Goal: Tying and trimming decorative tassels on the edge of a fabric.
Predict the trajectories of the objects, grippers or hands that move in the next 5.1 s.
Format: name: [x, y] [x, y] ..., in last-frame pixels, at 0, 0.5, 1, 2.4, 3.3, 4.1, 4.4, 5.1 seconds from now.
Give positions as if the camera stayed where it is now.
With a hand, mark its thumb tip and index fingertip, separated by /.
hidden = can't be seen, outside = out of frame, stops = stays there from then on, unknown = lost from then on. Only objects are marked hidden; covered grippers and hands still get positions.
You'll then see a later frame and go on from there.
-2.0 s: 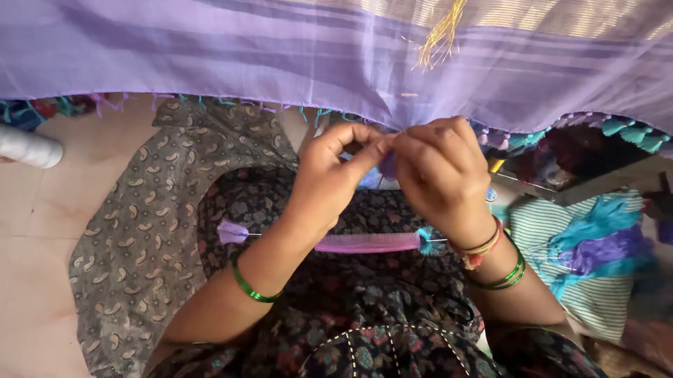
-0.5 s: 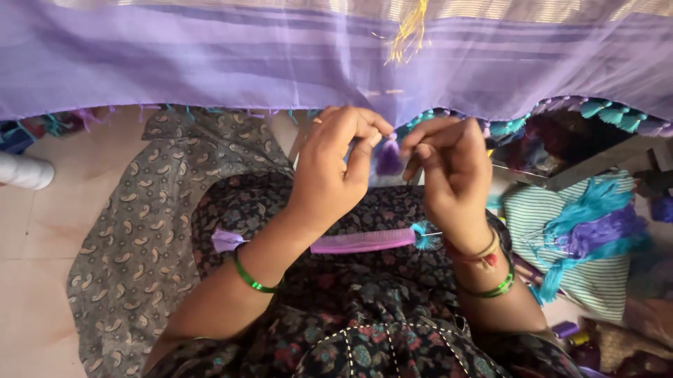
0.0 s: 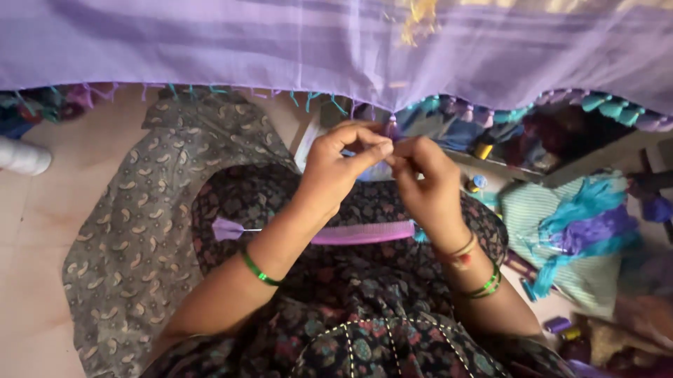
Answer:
black-handled scissors: hidden hidden [452, 299] [508, 179] [444, 125] [448, 298] stops
purple tassel thread bundle: [391, 136] [391, 117] [389, 115] [386, 120] [388, 116] [378, 165] [374, 166] [411, 197]
thin metal needle: hidden hidden hidden hidden hidden hidden [389, 188] [433, 188]
lavender saree with gold border: [336, 47] [349, 49] [368, 52] [361, 32] [347, 28] [353, 49] stops
left hand: [386, 148]/[383, 144] [389, 125]/[382, 122] [389, 106]/[385, 100] [393, 103]/[399, 102] [384, 114]/[392, 115] [366, 143]/[378, 145] [360, 146]/[373, 148] [399, 213]/[393, 210]
right hand: [396, 157]/[397, 157] [437, 299]/[429, 286] [475, 337]/[467, 326] [504, 230]/[520, 194] [491, 160]/[499, 148] [421, 259]/[414, 246] [401, 197]/[394, 192] [443, 186]/[445, 182]

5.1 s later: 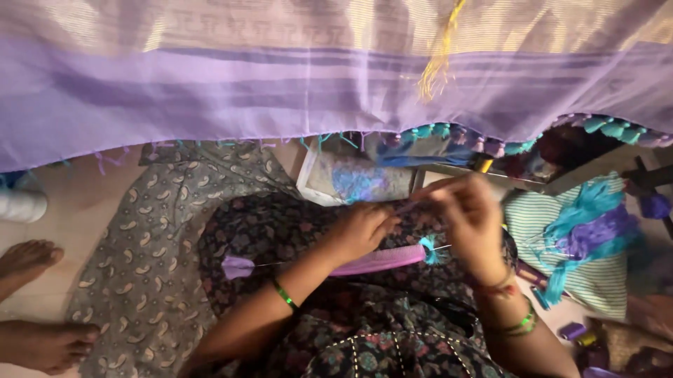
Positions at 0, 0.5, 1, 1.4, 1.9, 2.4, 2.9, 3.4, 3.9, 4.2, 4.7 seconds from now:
purple tassel thread bundle: [405, 207] [412, 214] [439, 225] [428, 202] [406, 169] [382, 134] [381, 162] [383, 169] [374, 165] [383, 165] [394, 163]
thin metal needle: [425, 197] [429, 202] [414, 178] [400, 155] hidden hidden hidden [409, 143] [412, 142] [405, 139] hidden
lavender saree with gold border: [336, 76] [336, 76] [332, 73] [323, 72] [311, 77] [310, 77] [313, 75] [312, 73] [305, 79] [314, 75] [314, 80]
left hand: [395, 223]/[389, 221] [402, 233]/[392, 229] [382, 135]/[383, 134] [383, 155]/[381, 151] [381, 164]/[380, 163] [380, 166]/[382, 162] [369, 162]/[364, 140] [392, 144]/[407, 146] [395, 148]/[405, 157] [391, 134]/[403, 150] [394, 136]/[407, 148]
right hand: [434, 195]/[436, 191] [435, 197]/[439, 194] [457, 199]/[461, 194] [415, 165]/[411, 152] [413, 156]/[398, 144] [394, 159]/[393, 149] [420, 144]/[428, 136] [421, 135]/[423, 128] [431, 117]/[443, 123] [421, 132]/[436, 130] [434, 129]/[446, 136]

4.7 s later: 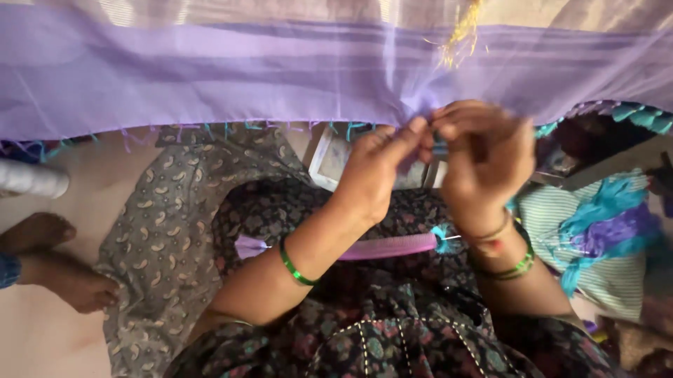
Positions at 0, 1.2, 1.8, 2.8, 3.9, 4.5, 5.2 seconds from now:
pink comb: [385, 247] [385, 247] [385, 247] [385, 247] [410, 182] [430, 165] [362, 237]
purple tassel thread bundle: [412, 153] [443, 151] [427, 148] [411, 132] [395, 136] stops
lavender saree with gold border: [336, 62] [336, 62] [339, 62] [341, 52] [347, 79] [349, 62] [355, 62]
left hand: [412, 126]/[425, 139] [431, 133]/[439, 137] [412, 150]/[415, 139] [392, 143]/[385, 133] [404, 118]/[414, 121] [403, 118]/[410, 126] [396, 146]/[403, 151]
right hand: [457, 119]/[470, 125] [472, 129]/[492, 135] [489, 143]/[506, 147] [408, 122]/[400, 129] [449, 177]/[439, 167] [466, 154]/[462, 142] [416, 176]/[418, 167]

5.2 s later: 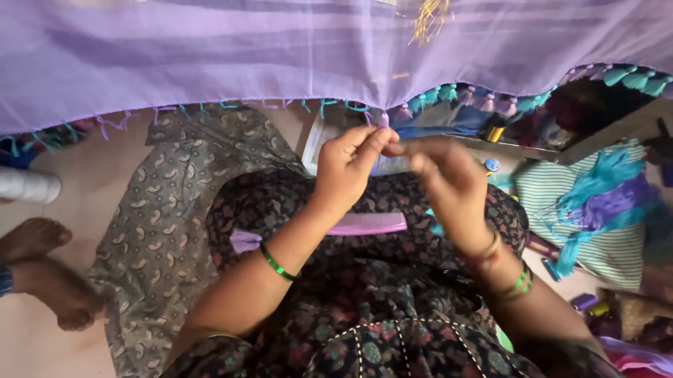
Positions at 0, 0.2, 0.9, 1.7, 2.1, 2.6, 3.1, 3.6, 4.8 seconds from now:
purple tassel thread bundle: [383, 125] [384, 129] [393, 136] [387, 135] [383, 135] [378, 131] [383, 125] [392, 136] [384, 137]
gold thread strand: hidden hidden hidden hidden hidden hidden hidden [385, 162] [399, 165]
lavender saree with gold border: [336, 48] [333, 44] [339, 38] [313, 41] [292, 44] [285, 41] [302, 46] stops
left hand: [384, 134]/[393, 139] [385, 143]/[394, 143] [392, 122]/[403, 124] [390, 122]/[396, 123] [385, 124]/[392, 121] [371, 113]/[386, 116] [396, 124]/[409, 129] [387, 118]/[401, 124] [376, 116]/[393, 121]
right hand: [407, 165]/[409, 155] [404, 114]/[397, 122] [424, 126]/[429, 122] [459, 56]/[468, 55] [451, 79]/[449, 93] [576, 213]/[566, 216] [394, 176]/[386, 148] [389, 174]/[395, 150] [416, 179]/[411, 166]

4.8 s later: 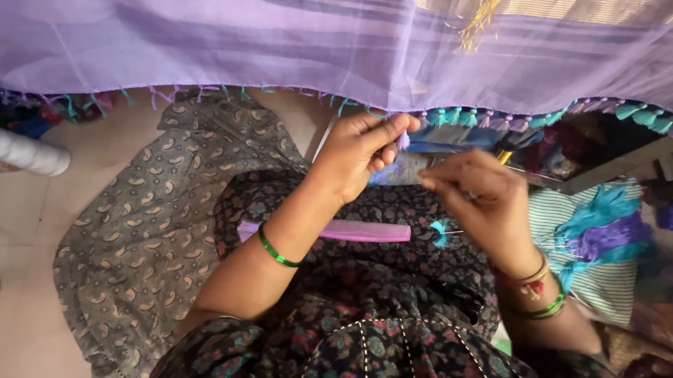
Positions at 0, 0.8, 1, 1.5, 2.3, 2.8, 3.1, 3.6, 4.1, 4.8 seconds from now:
purple tassel thread bundle: [404, 140] [396, 123] [396, 122] [394, 117] [396, 121] [384, 124] [401, 128] [400, 120] [412, 132] [407, 142]
gold thread strand: [416, 168] hidden hidden hidden hidden hidden hidden hidden [418, 138] [398, 154]
lavender saree with gold border: [336, 47] [329, 39] [326, 40] [321, 44] [341, 34] [338, 33] [347, 38] [352, 37] [361, 46] [354, 48]
left hand: [399, 118]/[414, 126] [399, 133]/[401, 132] [397, 134]/[404, 135] [387, 127]/[391, 115] [392, 126]/[392, 117] [391, 128]/[390, 119] [392, 133]/[398, 125] [399, 129]/[393, 125] [407, 142]/[408, 134] [377, 119]/[382, 121]
right hand: [432, 182]/[429, 170] [427, 119]/[405, 110] [407, 127]/[389, 114] [392, 97]/[395, 98] [427, 147]/[409, 144] [403, 103]/[394, 94] [419, 137]/[419, 126] [402, 103]/[390, 101] [425, 133]/[426, 130] [412, 131]/[412, 135]

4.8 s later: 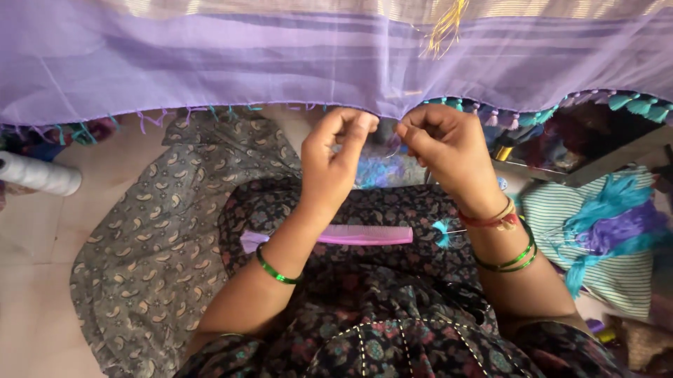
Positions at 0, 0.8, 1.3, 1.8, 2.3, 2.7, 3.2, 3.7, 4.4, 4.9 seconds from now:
purple tassel thread bundle: [395, 141] [385, 137] [383, 137] [386, 143] [386, 141] [382, 137] [386, 137] [373, 134] [384, 137] [376, 128]
gold thread strand: [387, 153] [382, 130] [373, 131] [371, 133] [378, 135] [376, 153] [390, 148] [388, 146] [384, 143] [382, 136]
left hand: [363, 119]/[369, 121] [370, 135]/[363, 126] [361, 128]/[361, 151] [343, 124]/[358, 138] [366, 138]/[365, 126] [385, 157]/[379, 153] [385, 148]/[388, 139] [379, 145]/[375, 145] [385, 161]/[383, 160] [371, 141]/[395, 117]
right hand: [399, 130]/[400, 134] [395, 128]/[396, 130] [393, 129]/[395, 132] [392, 135]/[395, 139] [392, 139]/[391, 139] [394, 137]/[395, 131] [408, 146]/[402, 138] [394, 144]/[379, 128] [406, 123]/[400, 120] [402, 142]/[403, 139]

